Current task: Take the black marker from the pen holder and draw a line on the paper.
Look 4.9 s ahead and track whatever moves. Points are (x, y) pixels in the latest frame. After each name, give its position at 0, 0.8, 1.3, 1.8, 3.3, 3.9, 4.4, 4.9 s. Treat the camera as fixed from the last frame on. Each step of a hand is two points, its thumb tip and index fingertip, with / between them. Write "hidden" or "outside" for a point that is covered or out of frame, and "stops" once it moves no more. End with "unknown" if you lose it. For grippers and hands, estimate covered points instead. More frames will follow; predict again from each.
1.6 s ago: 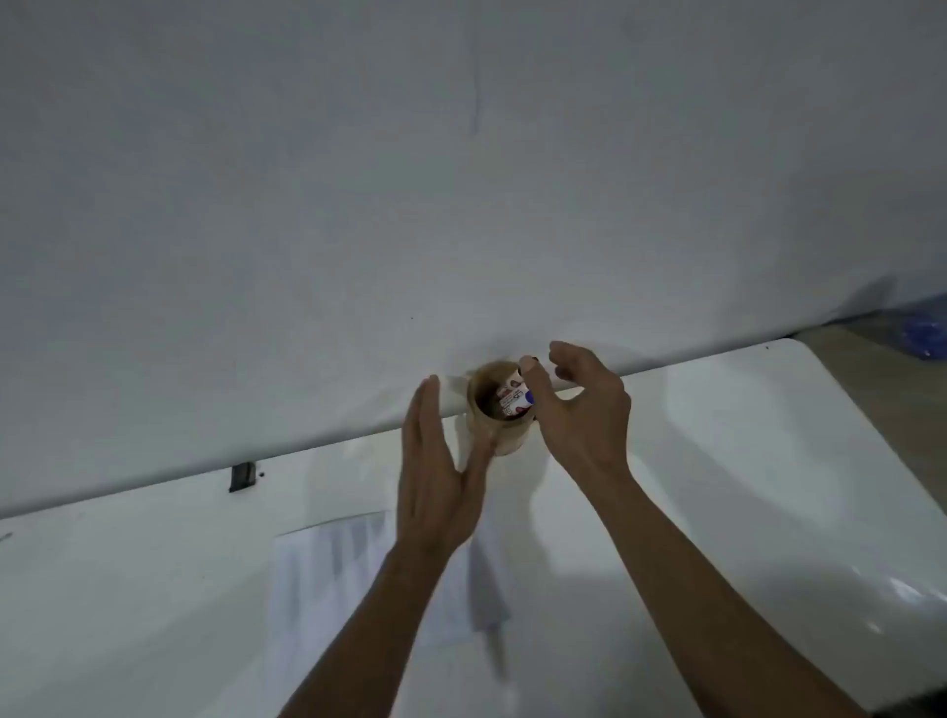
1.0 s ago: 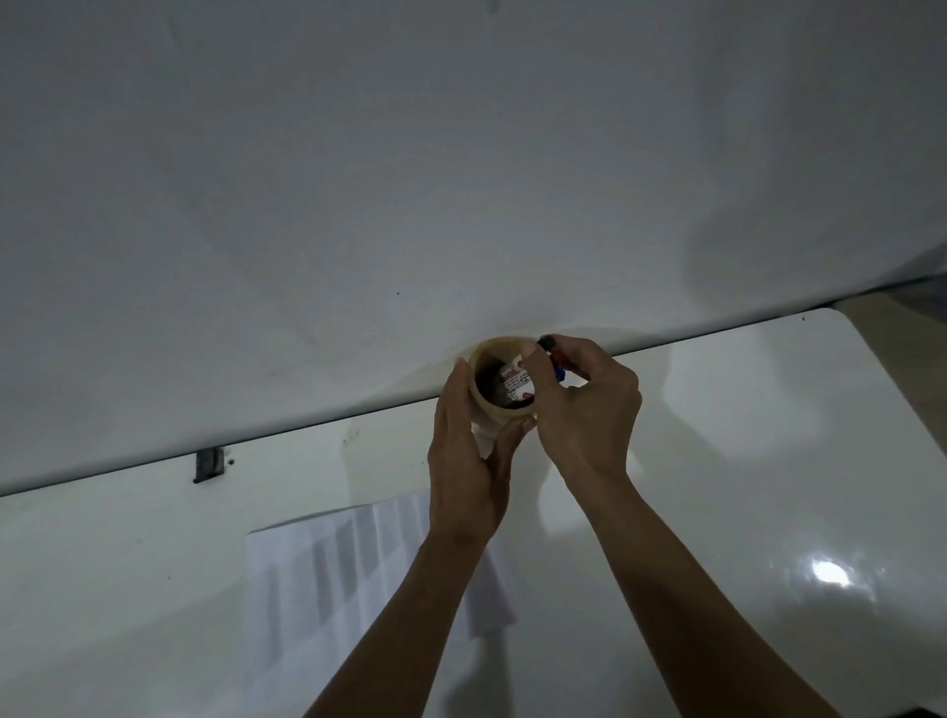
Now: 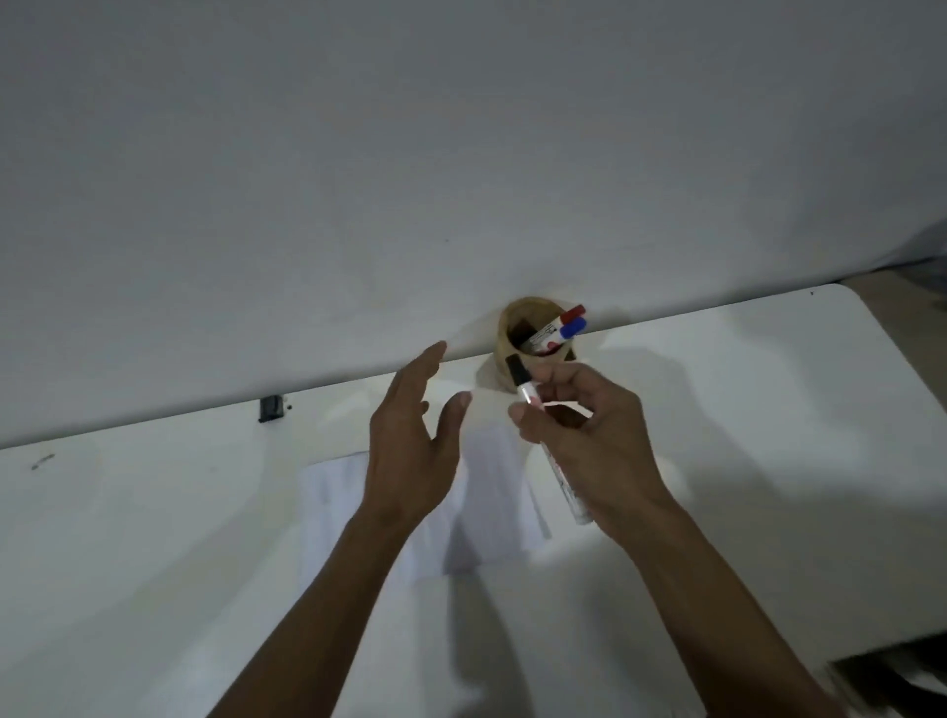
black marker: (552, 444) (260, 590) (334, 532) (389, 500) (354, 461) (355, 461) (345, 452) (361, 451)
black marker cap: (516, 369) outside (81, 616) (202, 472) (157, 486) stops
left hand: (463, 393)/(438, 341) (195, 630)/(196, 600) (176, 563)/(188, 558) (233, 465)/(242, 458) (308, 554)/(298, 504) (307, 554)/(298, 504) (300, 547)/(284, 495) (241, 498)/(218, 457)
right hand: (514, 409)/(525, 381) (228, 618)/(263, 567) (319, 518)/(312, 525) (367, 499)/(364, 504) (310, 470)/(326, 465) (310, 471)/(326, 470) (298, 465)/(315, 464) (320, 462)/(320, 449)

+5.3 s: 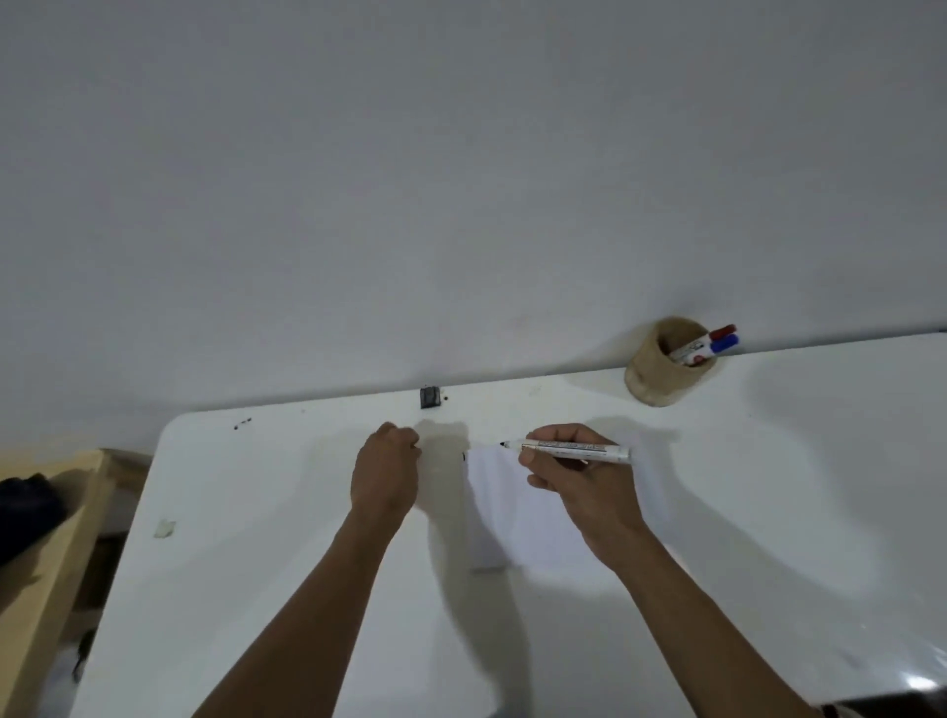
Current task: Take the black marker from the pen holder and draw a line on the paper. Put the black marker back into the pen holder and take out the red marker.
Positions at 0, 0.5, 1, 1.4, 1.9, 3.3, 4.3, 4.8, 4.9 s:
black marker: (571, 449) (510, 450) (506, 470) (541, 494) (611, 497) (733, 315) (692, 345) stops
red marker: (692, 346) (692, 346) (692, 346) (692, 346) (692, 346) (692, 346) (802, 320) (884, 300) (900, 341)
black marker cap: (406, 450) (406, 472) (410, 501) (449, 518) (564, 479) (791, 282) (721, 331) stops
left hand: (406, 447)/(413, 450) (400, 488)/(403, 470) (409, 515)/(411, 495) (446, 523)/(454, 510) (551, 466)/(563, 474) (711, 378)/(666, 329) (709, 373)/(664, 329) (698, 382)/(662, 334) (697, 383)/(663, 337)
right hand: (527, 456)/(535, 448) (454, 451)/(463, 462) (441, 478)/(456, 489) (470, 505)/(481, 509) (607, 519)/(622, 495) (773, 292)/(799, 270) (727, 320)/(728, 330) outside outside

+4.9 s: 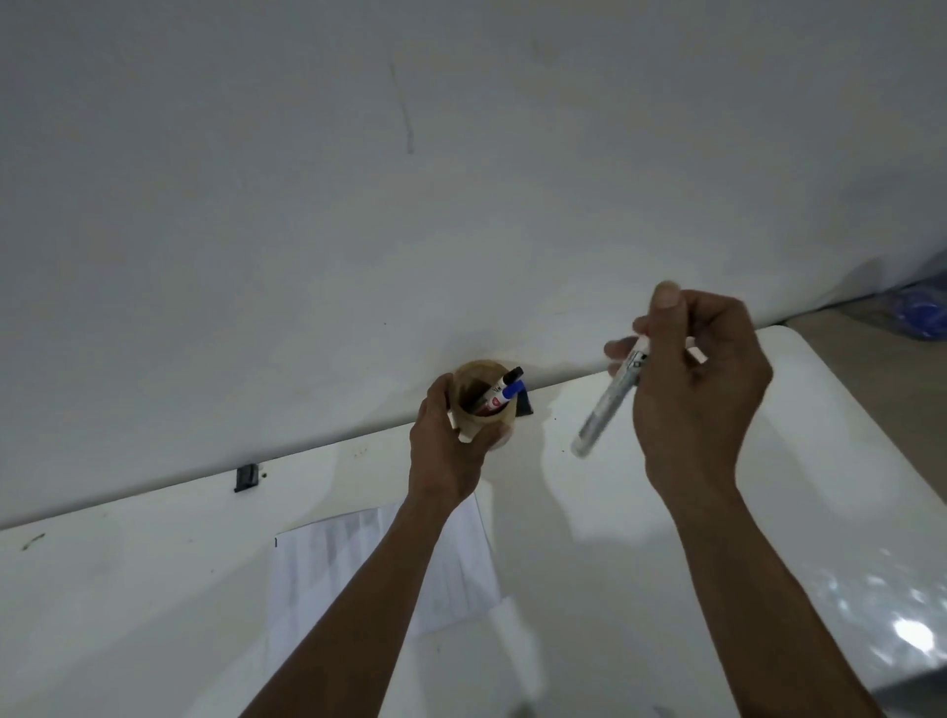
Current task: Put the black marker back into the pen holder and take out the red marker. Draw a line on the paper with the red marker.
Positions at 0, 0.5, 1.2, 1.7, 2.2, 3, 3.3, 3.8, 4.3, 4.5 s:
red marker: (613, 395) (510, 484) (343, 681) outside (349, 587) (363, 527) (353, 543) (334, 516) stops
red marker cap: hidden (488, 470) outside outside (184, 619) (227, 541) stops
left hand: (499, 430)/(462, 383) (453, 476)/(435, 422) outside/(249, 707) outside (182, 619)/(179, 615) (204, 554)/(182, 531) (261, 618)/(258, 577) (278, 618)/(275, 574) stops
right hand: (671, 284)/(664, 315) (487, 490)/(496, 466) outside/(349, 688) outside (312, 592)/(304, 602) (320, 542)/(327, 536) (299, 557)/(308, 547) (284, 532)/(302, 531) stops

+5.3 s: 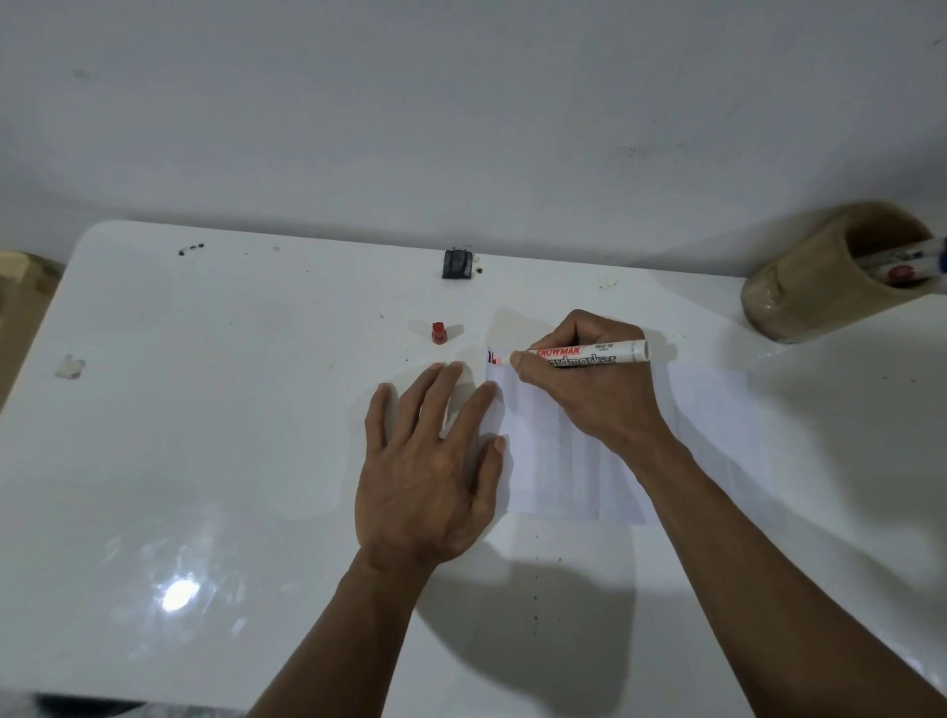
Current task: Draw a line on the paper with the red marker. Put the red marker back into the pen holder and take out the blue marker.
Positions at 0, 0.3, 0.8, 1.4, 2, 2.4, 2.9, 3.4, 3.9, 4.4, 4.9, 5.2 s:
red marker: (574, 355) (574, 351) (653, 373) (693, 372) (756, 460) (742, 539) (678, 551) (737, 500) outside (946, 226) (894, 249) (893, 251)
red marker cap: (438, 332) (438, 332) (438, 332) (453, 341) (539, 468) (535, 567) (510, 611) (716, 429) outside outside outside outside
blue marker cap: (943, 264) (943, 264) (943, 264) (943, 264) (943, 264) (943, 264) (943, 264) (943, 264) (943, 264) (943, 264) (943, 264) outside
left hand: (493, 439)/(479, 389) (493, 438)/(480, 389) (481, 423)/(461, 378) (446, 341)/(449, 343) (521, 494)/(544, 472) (517, 581)/(547, 574) (499, 603)/(524, 602) (740, 471)/(781, 429) (914, 314)/(837, 238) (932, 318)/(872, 225) (919, 312)/(868, 221) (919, 312)/(873, 226)
right hand: (518, 356)/(540, 362) (517, 354)/(541, 359) (601, 377)/(614, 353) (659, 364)/(692, 350) (662, 498)/(916, 430) (632, 617)/(815, 541) (740, 638)/(819, 581) (734, 553)/(765, 494) outside outside outside outside

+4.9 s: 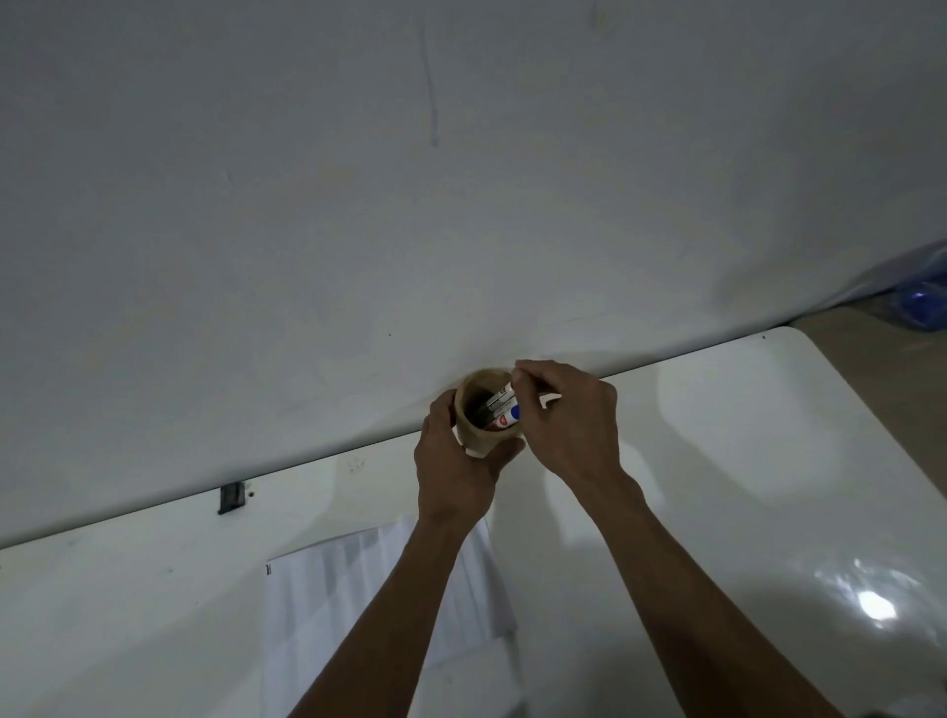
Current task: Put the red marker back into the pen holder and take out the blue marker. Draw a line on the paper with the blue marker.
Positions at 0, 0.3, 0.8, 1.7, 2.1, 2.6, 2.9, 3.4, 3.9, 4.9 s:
blue marker: (503, 419) (503, 419) (521, 406) (362, 638) outside (248, 716) (345, 584) (366, 561) (345, 566) (331, 544)
blue marker cap: (516, 412) (532, 402) (561, 384) (324, 636) outside outside (158, 689) (220, 554) stops
left hand: (522, 439)/(471, 389) (521, 440)/(476, 390) (523, 444)/(475, 391) (326, 643)/(342, 605) outside outside (178, 686)/(170, 681) (224, 562)/(226, 555) (222, 623)/(212, 597) (267, 641)/(263, 594)
right hand: (522, 374)/(521, 362) (509, 400)/(547, 396) (541, 381)/(558, 393) (337, 666)/(351, 635) outside outside (316, 584)/(309, 592) (342, 564)/(341, 569) (300, 573)/(299, 571) (283, 556)/(304, 558)

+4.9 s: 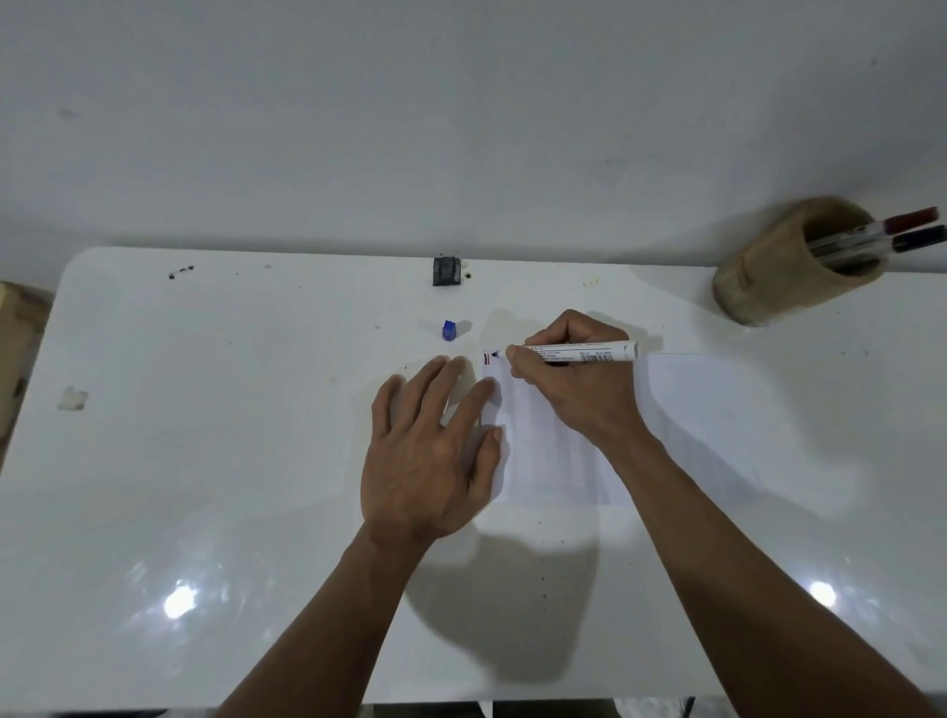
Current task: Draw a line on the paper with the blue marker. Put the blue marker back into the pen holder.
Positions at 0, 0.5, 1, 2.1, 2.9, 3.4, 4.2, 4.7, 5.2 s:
blue marker: (568, 352) (566, 353) (567, 354) (709, 358) (807, 521) outside outside outside (879, 222)
blue marker cap: (448, 330) (448, 330) (448, 330) (457, 337) (640, 539) (736, 717) outside outside (932, 193)
left hand: (487, 427)/(477, 381) (486, 427)/(476, 380) (488, 426)/(477, 380) (454, 342)/(458, 342) (609, 526)/(644, 532) (714, 700)/outside (920, 306)/(877, 245) (884, 301)/(882, 212) (845, 303)/(820, 227)
right hand: (514, 347)/(535, 358) (510, 354)/(531, 360) (510, 358)/(531, 362) (657, 351)/(663, 345) (743, 512)/(734, 530) outside outside outside (907, 200)/(931, 188)

